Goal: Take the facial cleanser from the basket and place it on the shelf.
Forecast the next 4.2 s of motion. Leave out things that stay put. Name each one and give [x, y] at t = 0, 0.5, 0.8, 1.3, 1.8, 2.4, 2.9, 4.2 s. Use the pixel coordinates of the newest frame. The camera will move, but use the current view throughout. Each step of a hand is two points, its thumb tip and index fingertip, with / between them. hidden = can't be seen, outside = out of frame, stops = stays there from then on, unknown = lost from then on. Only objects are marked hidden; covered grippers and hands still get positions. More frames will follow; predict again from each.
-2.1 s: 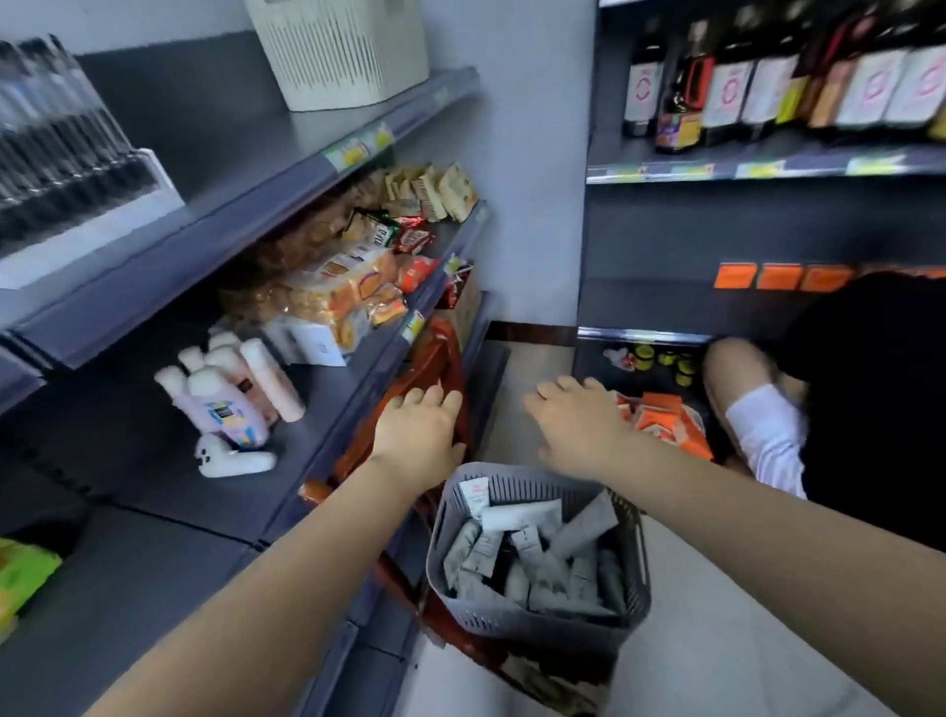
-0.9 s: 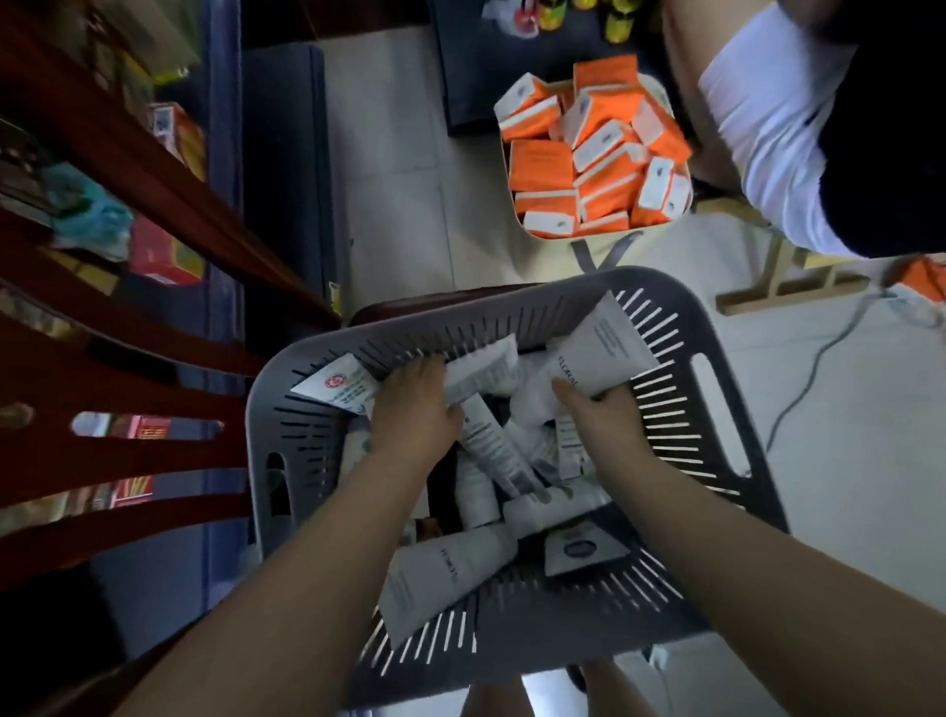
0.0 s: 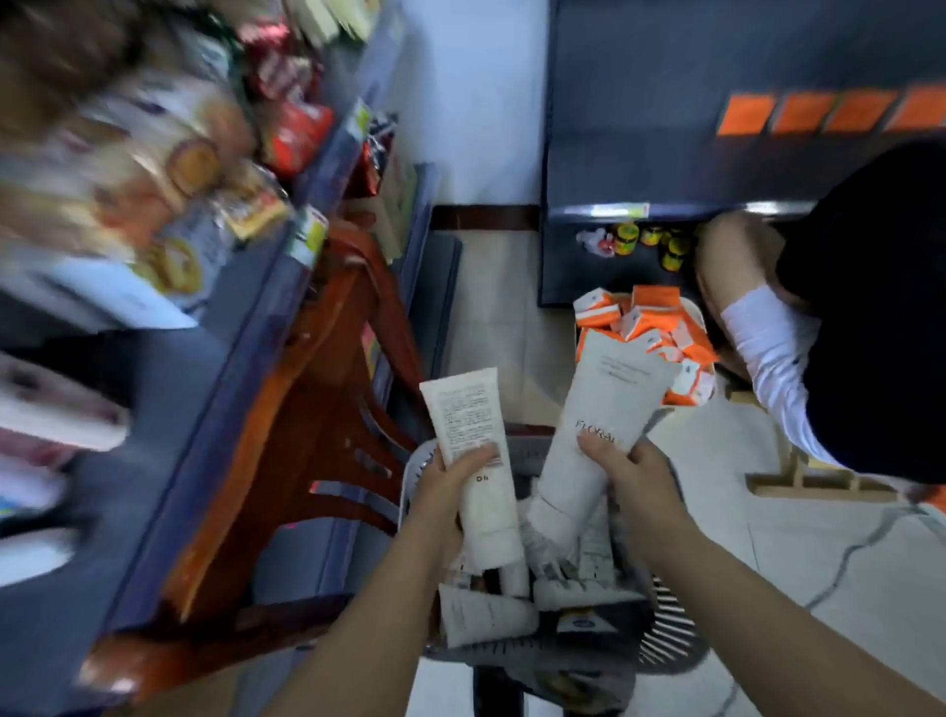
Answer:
left hand: [497, 452]/[493, 432] outside unknown
right hand: [576, 433]/[576, 416] [245, 22]/[237, 33] unknown

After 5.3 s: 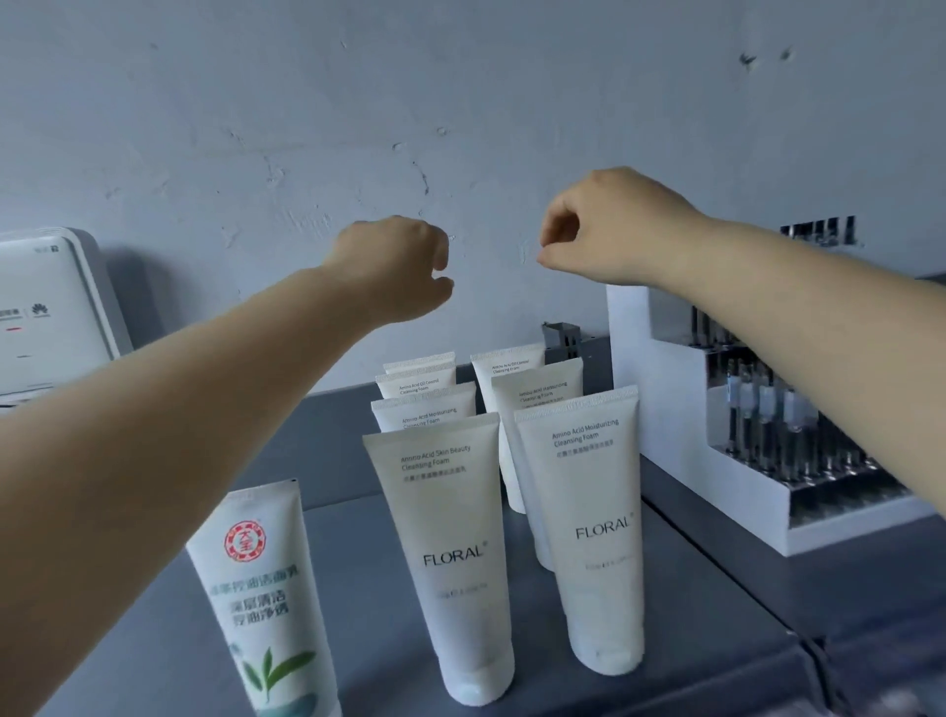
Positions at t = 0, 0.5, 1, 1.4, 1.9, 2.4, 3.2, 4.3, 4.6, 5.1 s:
left hand: [446, 267]/[441, 257] [684, 353]/[665, 304] outside outside outside outside outside unknown
right hand: [545, 244]/[541, 250] [772, 368]/[810, 360] outside unknown

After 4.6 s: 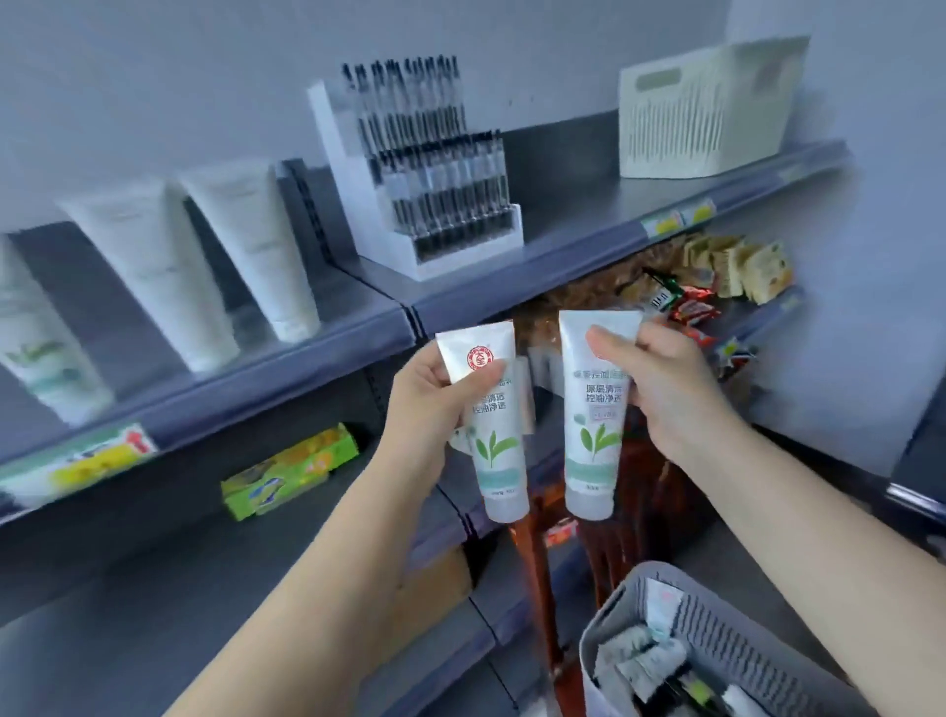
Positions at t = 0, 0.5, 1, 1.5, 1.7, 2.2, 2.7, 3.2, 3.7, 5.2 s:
green tea cleanser tube with red logo: [491, 420] outside outside outside outside outside outside [7, 245] stops
green tea cleanser tube with red logo and sticker: [596, 414] [181, 363] outside outside outside outside outside outside outside outside
left hand: [502, 368]/[493, 351] [10, 315]/outside outside outside outside outside [24, 256]/outside outside outside outside
right hand: [586, 332]/[582, 330] [151, 247]/[135, 253] outside outside outside outside outside outside outside outside

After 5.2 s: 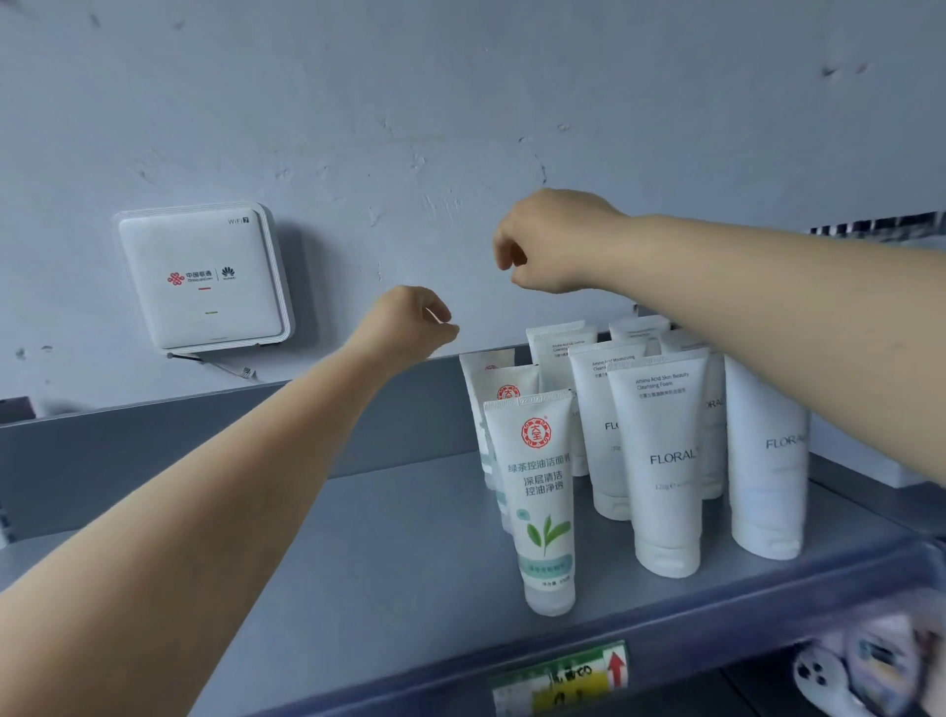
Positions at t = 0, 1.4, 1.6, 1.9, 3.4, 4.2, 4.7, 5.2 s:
left hand: [454, 323]/[448, 319] outside outside outside outside outside outside outside
right hand: [522, 255]/[499, 263] outside outside unknown

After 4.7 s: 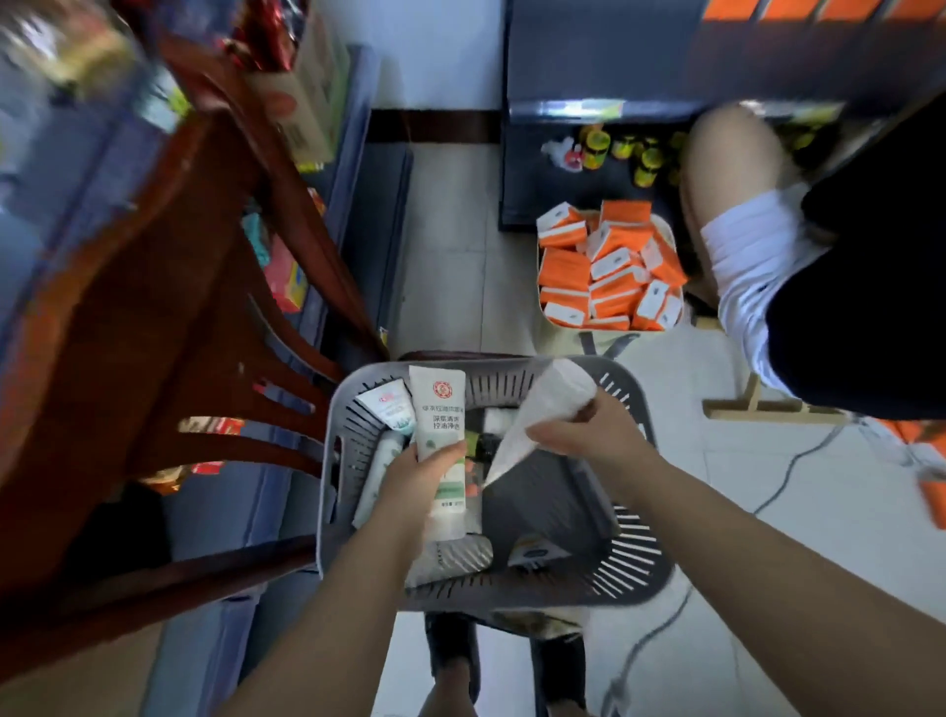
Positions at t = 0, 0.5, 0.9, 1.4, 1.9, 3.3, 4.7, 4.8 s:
green tea cleanser tube with red logo: [440, 451] outside hidden hidden hidden hidden hidden hidden
white cleanser tube with blue logo: [538, 418] [404, 343] hidden hidden hidden hidden hidden hidden
left hand: [467, 446]/[467, 445] [218, 481]/[183, 437] unknown
right hand: [525, 435]/[538, 397] [453, 394]/[478, 228] unknown

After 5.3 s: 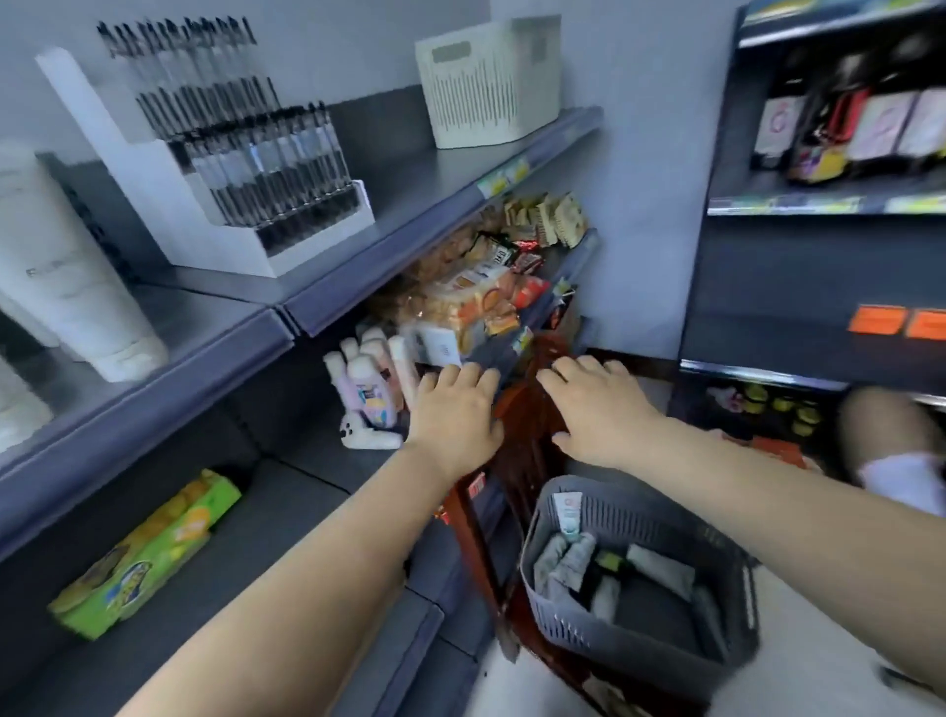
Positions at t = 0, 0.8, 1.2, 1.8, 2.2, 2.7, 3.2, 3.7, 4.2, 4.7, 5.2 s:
green tea cleanser tube with red logo: [573, 562] [573, 562] [573, 562] [590, 568] [593, 564] [625, 553] [629, 567] [605, 486] [516, 397] [227, 348] hidden
white cleanser tube with blue logo: [661, 571] [661, 571] [661, 571] [663, 573] [658, 567] [667, 559] [661, 548] [653, 486] [597, 371] [341, 316] outside
left hand: [503, 414]/[494, 364] [590, 516]/[592, 499] [588, 563]/[584, 546] [601, 573]/[595, 544] [607, 558]/[595, 538] [610, 561]/[619, 539] [622, 561]/[623, 550] [615, 478]/[614, 467] [534, 385]/[535, 379] [229, 329]/[229, 310] unknown
right hand: [544, 429]/[537, 367] [640, 544]/[655, 520] [641, 587]/[657, 571] [655, 567]/[697, 587] [656, 560]/[677, 580] [656, 553]/[662, 559] [661, 547]/[666, 546] [650, 475]/[658, 466] [590, 337]/[592, 327] [301, 243]/[301, 229] unknown

